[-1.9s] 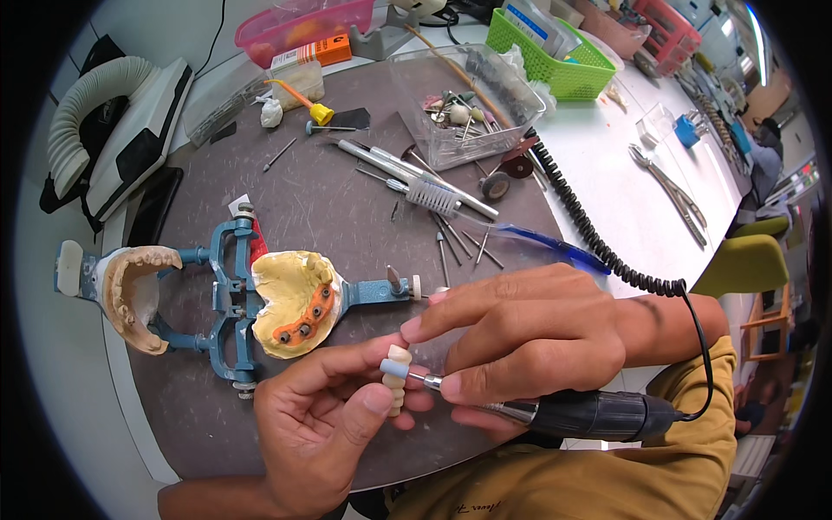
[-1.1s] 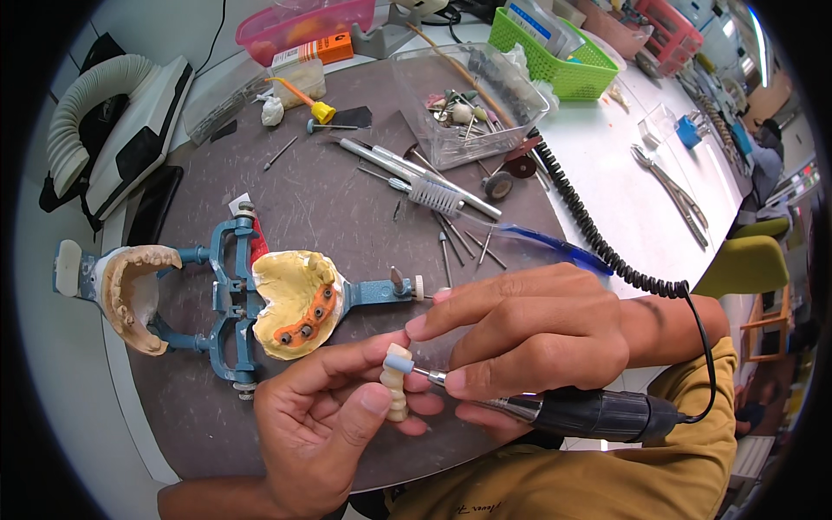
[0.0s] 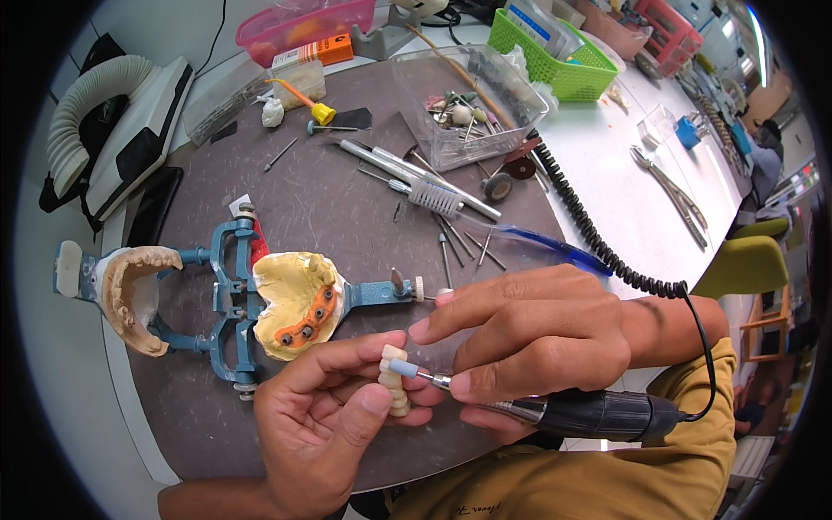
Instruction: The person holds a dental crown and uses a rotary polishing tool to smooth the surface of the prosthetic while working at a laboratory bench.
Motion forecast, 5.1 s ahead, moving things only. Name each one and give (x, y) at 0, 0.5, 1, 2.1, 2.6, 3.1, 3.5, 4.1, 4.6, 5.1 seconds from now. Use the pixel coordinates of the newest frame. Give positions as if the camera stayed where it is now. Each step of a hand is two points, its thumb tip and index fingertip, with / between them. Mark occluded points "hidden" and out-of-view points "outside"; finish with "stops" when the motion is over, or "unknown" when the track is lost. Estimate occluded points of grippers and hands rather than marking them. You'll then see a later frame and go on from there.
ivory dental crown bridge: (391, 381) (393, 382) (395, 384) (397, 386) (383, 371) (390, 390) (334, 402) (340, 412) stops
black and silver rotary polishing handpiece: (551, 412) (552, 414) (555, 416) (548, 415) (553, 412) (558, 412) (536, 425) (526, 433) stops
left hand: (374, 385)/(376, 334) (378, 392)/(375, 340) (381, 393)/(377, 341) (374, 388)/(378, 343) (378, 380)/(363, 315) (389, 404)/(366, 370) (338, 418)/(309, 380) (356, 431)/(308, 386) (350, 427)/(303, 378) (353, 426)/(303, 381)
right hand: (460, 399)/(459, 380) (462, 407)/(460, 386) (465, 412)/(460, 390) (458, 405)/(456, 387) (459, 404)/(461, 382) (458, 418)/(467, 382) (424, 419)/(431, 399) (445, 431)/(420, 415) (441, 428)/(422, 411) (441, 433)/(425, 418)

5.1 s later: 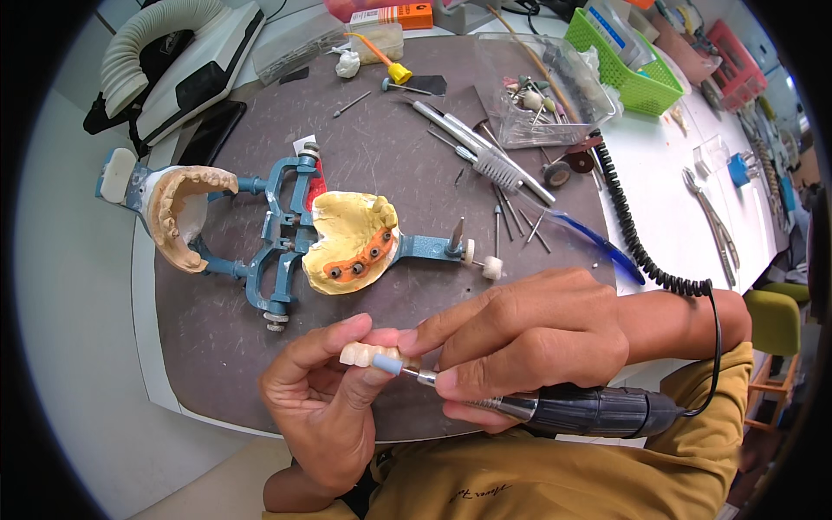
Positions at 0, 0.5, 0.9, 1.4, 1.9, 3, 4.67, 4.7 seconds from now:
ivory dental crown bridge: (373, 355) (360, 350) (363, 354) (366, 348) (386, 345) (395, 351) stops
black and silver rotary polishing handpiece: (542, 408) (538, 402) (534, 408) (553, 389) (541, 392) (560, 399) (548, 385) (547, 387)
left hand: (379, 371)/(342, 318) (360, 361)/(334, 309) (362, 365)/(334, 314) (348, 355)/(336, 280) (376, 369)/(375, 281) (376, 382)/(385, 292) (370, 376)/(384, 293) (370, 376)/(384, 294)
right hand: (462, 394)/(456, 372) (460, 388)/(449, 363) (464, 388)/(440, 367) (466, 371)/(465, 343) (450, 368)/(460, 349) (461, 391)/(468, 370) (454, 375)/(455, 353) (453, 373)/(455, 351)

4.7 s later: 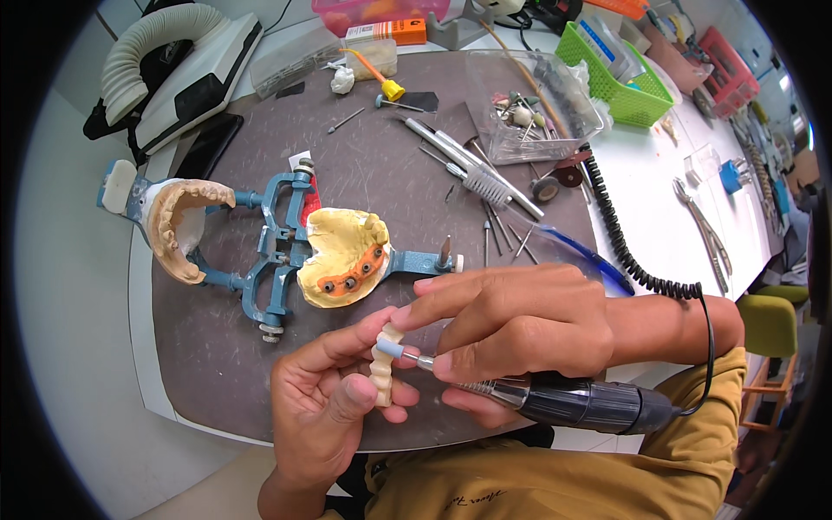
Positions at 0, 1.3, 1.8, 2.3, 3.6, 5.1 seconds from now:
right hand: (443, 384)/(443, 362) (441, 389)/(443, 371) (442, 375)/(451, 361) (442, 378)/(451, 365) (450, 378)/(453, 371) (451, 401)/(449, 378)

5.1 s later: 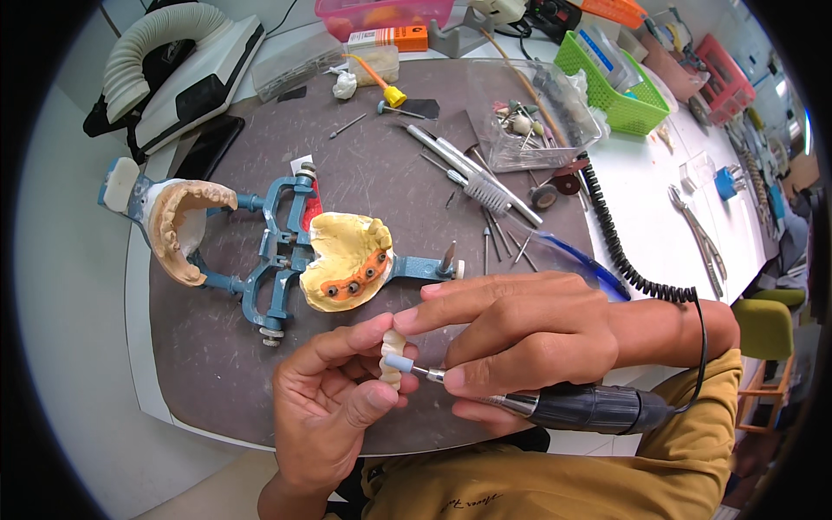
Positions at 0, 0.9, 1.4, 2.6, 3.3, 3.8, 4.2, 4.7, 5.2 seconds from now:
right hand: (452, 404)/(451, 380) (456, 401)/(454, 381) (457, 403)/(457, 382) (449, 394)/(447, 374) (450, 401)/(445, 386) (450, 384)/(454, 368) (449, 378)/(456, 366) (456, 389)/(459, 371) (460, 387)/(464, 373)

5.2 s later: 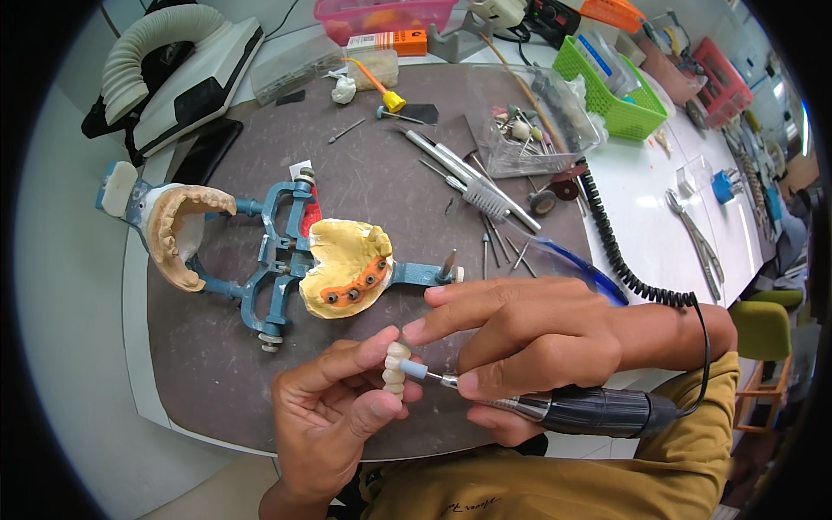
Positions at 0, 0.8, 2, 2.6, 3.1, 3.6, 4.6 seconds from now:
left hand: (392, 408)/(380, 329) (394, 405)/(381, 328) (395, 404)/(382, 328) (394, 401)/(386, 339) (398, 404)/(388, 346) stops

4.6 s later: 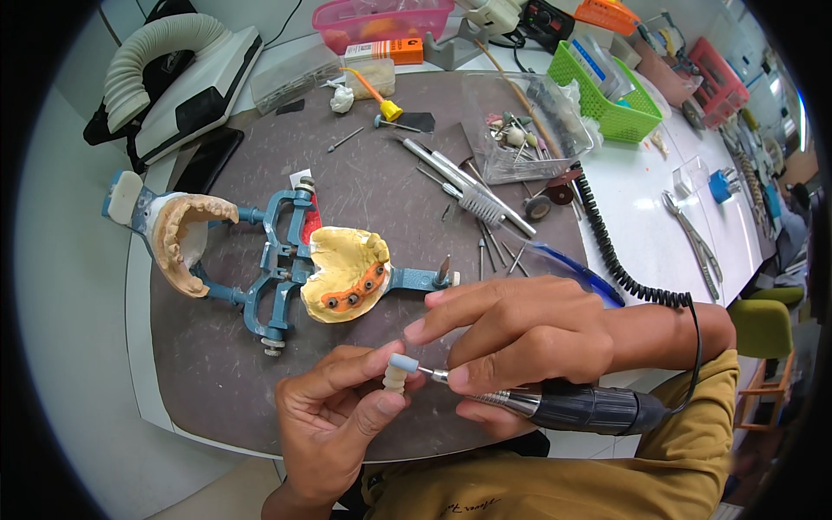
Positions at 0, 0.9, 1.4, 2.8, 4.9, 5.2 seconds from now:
ivory dental crown bridge: (395, 374) (398, 371) (398, 370) (392, 361) (357, 377) hidden
black and silver rotary polishing handpiece: (543, 404) (538, 400) (540, 399) (531, 404) (526, 420) (526, 420)
left hand: (400, 403)/(389, 350) (400, 405)/(393, 359) (400, 405)/(393, 358) (392, 398)/(376, 342) (378, 386)/(339, 344) unknown
right hand: (453, 386)/(460, 369) (447, 383)/(455, 363) (449, 385)/(457, 366) (443, 390)/(450, 371) (442, 406)/(449, 388) (442, 409)/(447, 392)

